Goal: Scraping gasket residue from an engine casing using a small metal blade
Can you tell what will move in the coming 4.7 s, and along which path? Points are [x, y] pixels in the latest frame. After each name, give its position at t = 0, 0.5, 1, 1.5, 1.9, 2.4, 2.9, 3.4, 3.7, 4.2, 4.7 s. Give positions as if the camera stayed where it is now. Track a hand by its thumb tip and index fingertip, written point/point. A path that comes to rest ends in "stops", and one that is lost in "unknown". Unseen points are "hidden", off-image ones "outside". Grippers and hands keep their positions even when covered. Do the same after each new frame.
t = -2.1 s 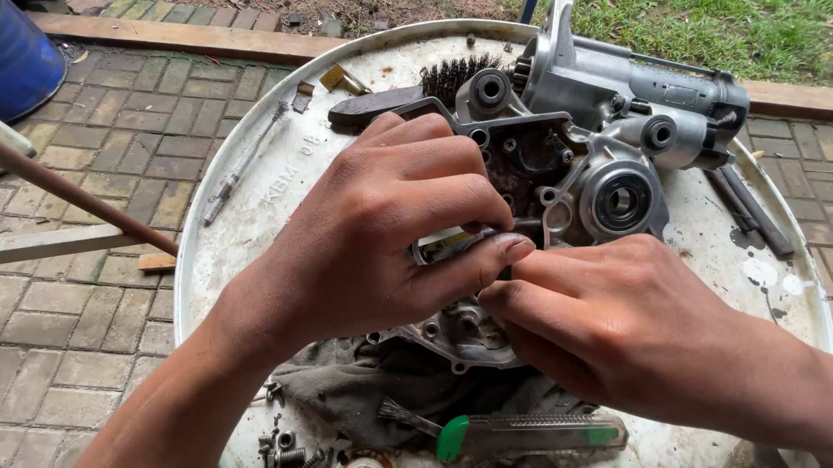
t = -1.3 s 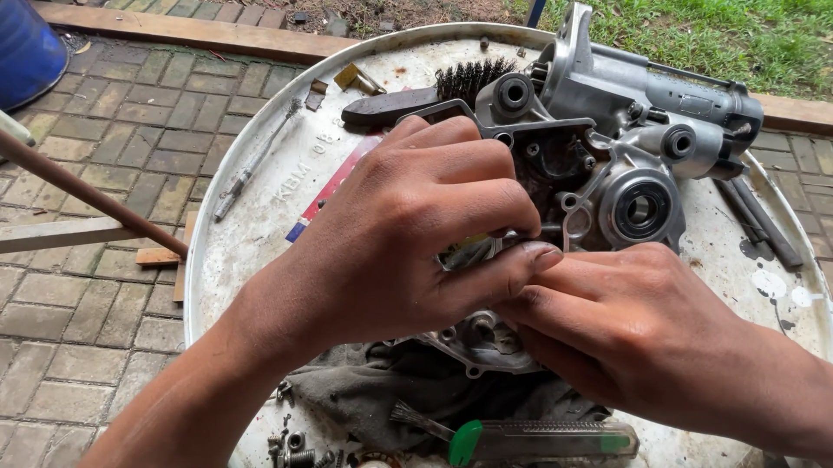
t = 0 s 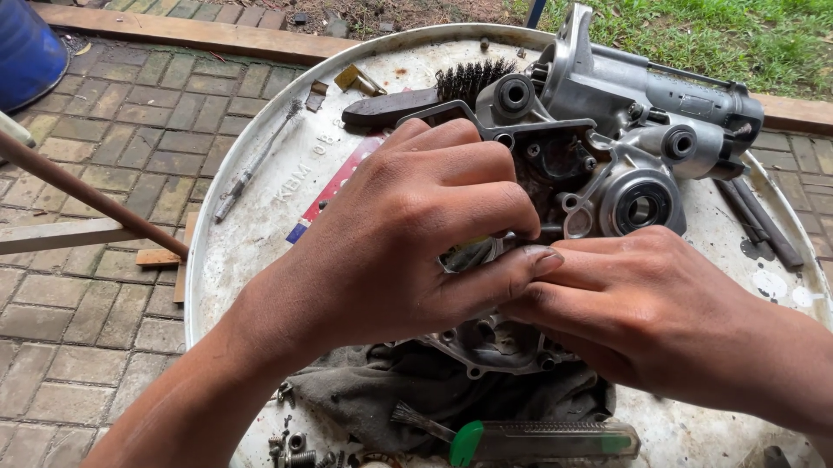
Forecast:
left hand: [548, 246]/[514, 244] [549, 250]/[513, 245] [547, 244]/[512, 248] [549, 252]/[515, 249] [550, 251]/[514, 246] [553, 253]/[520, 248] [556, 253]/[522, 252] [561, 259]/[513, 252] [553, 253]/[517, 251] [545, 258]/[505, 257] [546, 267]/[512, 258]
right hand: [545, 310]/[487, 297] [545, 302]/[502, 305] [537, 319]/[510, 307] [528, 332]/[535, 329] [528, 317]/[532, 308] [522, 311]/[523, 299] [535, 333]/[538, 329] [541, 318]/[556, 318] [537, 316]/[530, 306] [518, 306]/[511, 300] [510, 348]/[509, 320]

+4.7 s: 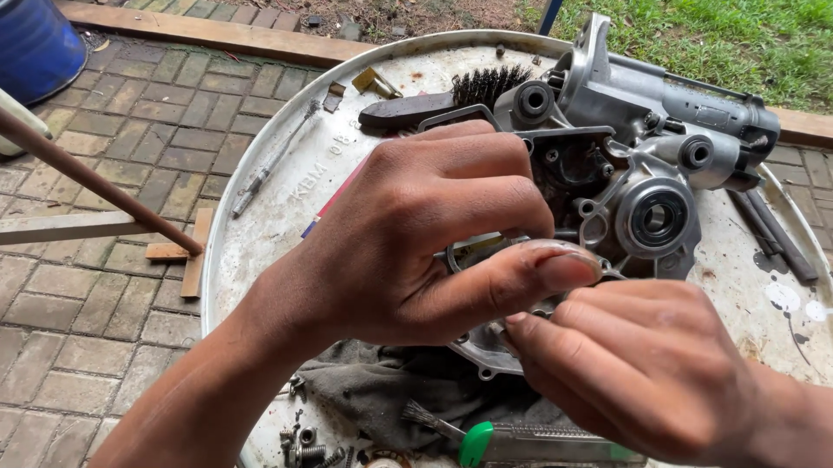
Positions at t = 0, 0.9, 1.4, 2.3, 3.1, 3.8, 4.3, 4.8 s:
left hand: [572, 263]/[534, 256] [570, 261]/[536, 262] [561, 247]/[539, 261] [530, 202]/[464, 235] [535, 219]/[473, 239] [498, 215]/[495, 247] [496, 217]/[504, 245] [505, 227]/[505, 252]
right hand: [526, 346]/[525, 319] [532, 301]/[538, 308] [537, 288]/[529, 259] [494, 285]/[475, 269] [491, 296]/[484, 290] [483, 280]/[481, 271] [474, 319]/[485, 313] [485, 309]/[482, 299]

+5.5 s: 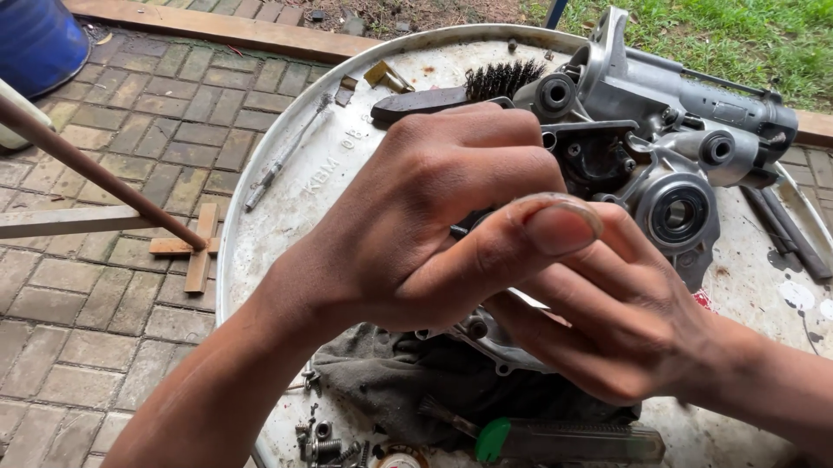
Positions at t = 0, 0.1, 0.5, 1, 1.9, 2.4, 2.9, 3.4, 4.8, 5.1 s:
small metal blade: [531, 302] [533, 295] hidden hidden [547, 320] [505, 294] [514, 304] [523, 314] hidden hidden
left hand: [562, 215]/[502, 244] [562, 215]/[527, 238] [575, 210]/[513, 242] [569, 238]/[596, 195] [593, 250]/[617, 209] [563, 173]/[594, 162] [560, 189]/[578, 199] [550, 184]/[598, 169] [561, 186]/[606, 144] [567, 183]/[608, 146]
right hand: [514, 321]/[493, 291] [518, 314]/[496, 285] [514, 286]/[526, 286] [549, 302]/[569, 286] [581, 324]/[641, 328] [528, 307]/[535, 285] [497, 323]/[489, 299] [481, 306]/[488, 304] [532, 272]/[529, 253] [537, 289]/[528, 266]

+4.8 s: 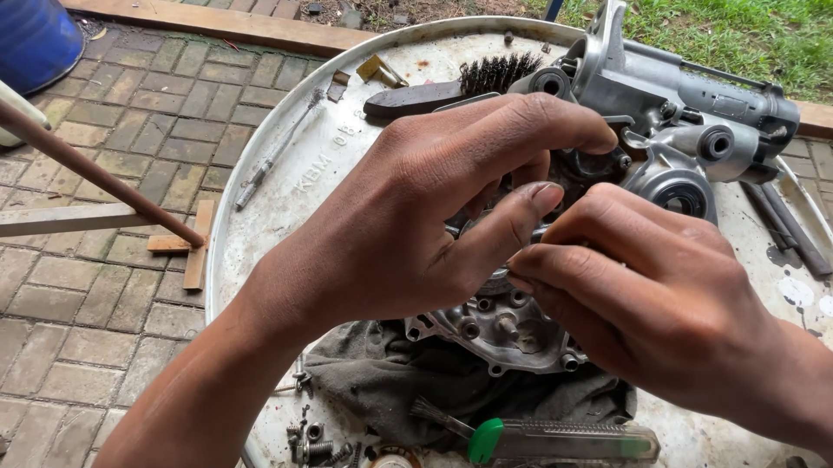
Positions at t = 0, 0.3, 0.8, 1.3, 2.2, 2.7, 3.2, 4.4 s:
left hand: [553, 187]/[600, 144] [559, 185]/[602, 146] [558, 188]/[601, 150] [554, 178]/[600, 145] [548, 165]/[596, 122] [555, 171]/[589, 126] [561, 176]/[590, 135] [561, 173]/[592, 141]
right hand: [525, 275]/[522, 255] [530, 293]/[522, 269] [485, 307]/[491, 298] [476, 288]/[515, 308] [451, 283]/[469, 274] [478, 266]/[458, 273] [494, 282]/[465, 273] [471, 277]/[479, 277]

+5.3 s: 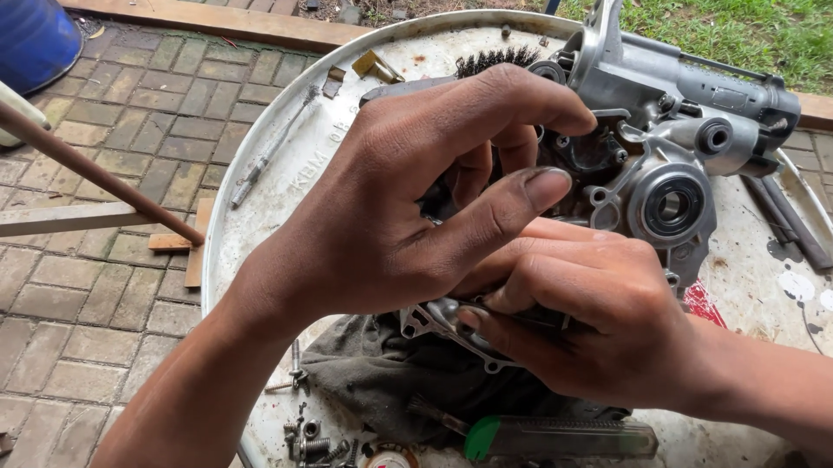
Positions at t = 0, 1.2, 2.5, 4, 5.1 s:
left hand: [560, 177]/[579, 134] [563, 183]/[585, 137] [561, 192]/[580, 143] [561, 201]/[572, 154] [553, 221]/[544, 202]
right hand: [466, 315]/[518, 319] [498, 306]/[497, 300] [468, 312]/[482, 296] [459, 350]/[450, 338] [450, 358]/[450, 351]

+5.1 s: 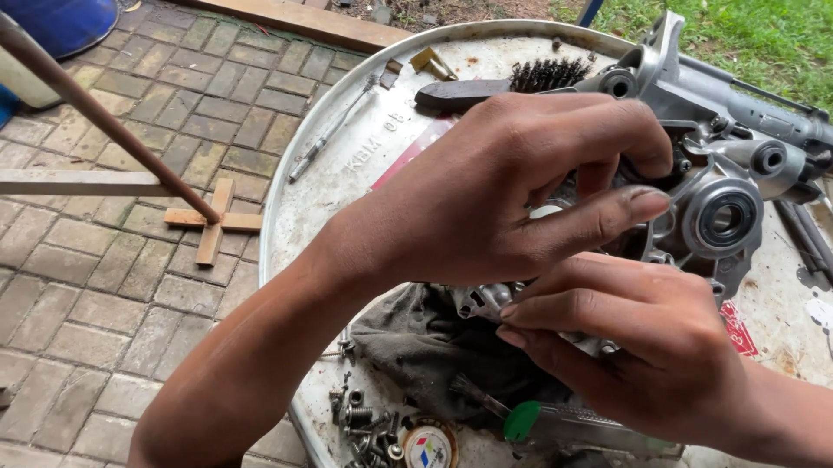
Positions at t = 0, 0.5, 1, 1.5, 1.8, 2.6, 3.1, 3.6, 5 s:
small metal blade: hidden hidden [524, 334] [725, 180] [686, 228] [738, 198] [717, 203] [711, 202] [703, 139]
left hand: [655, 204]/[645, 188] [541, 284]/[536, 265] [487, 323]/[502, 305] [509, 300]/[495, 269] [618, 212]/[606, 164] [601, 248]/[580, 225] [596, 254]/[570, 232] [592, 256]/[565, 233] [558, 207]/[499, 199]
right hand: [513, 334]/[512, 327] [530, 340]/[521, 323] [554, 368]/[536, 349] [768, 192]/[772, 176] [711, 240]/[725, 243] [776, 192]/[765, 194] [775, 219]/[740, 194] [759, 185]/[725, 191] [749, 147]/[733, 147]

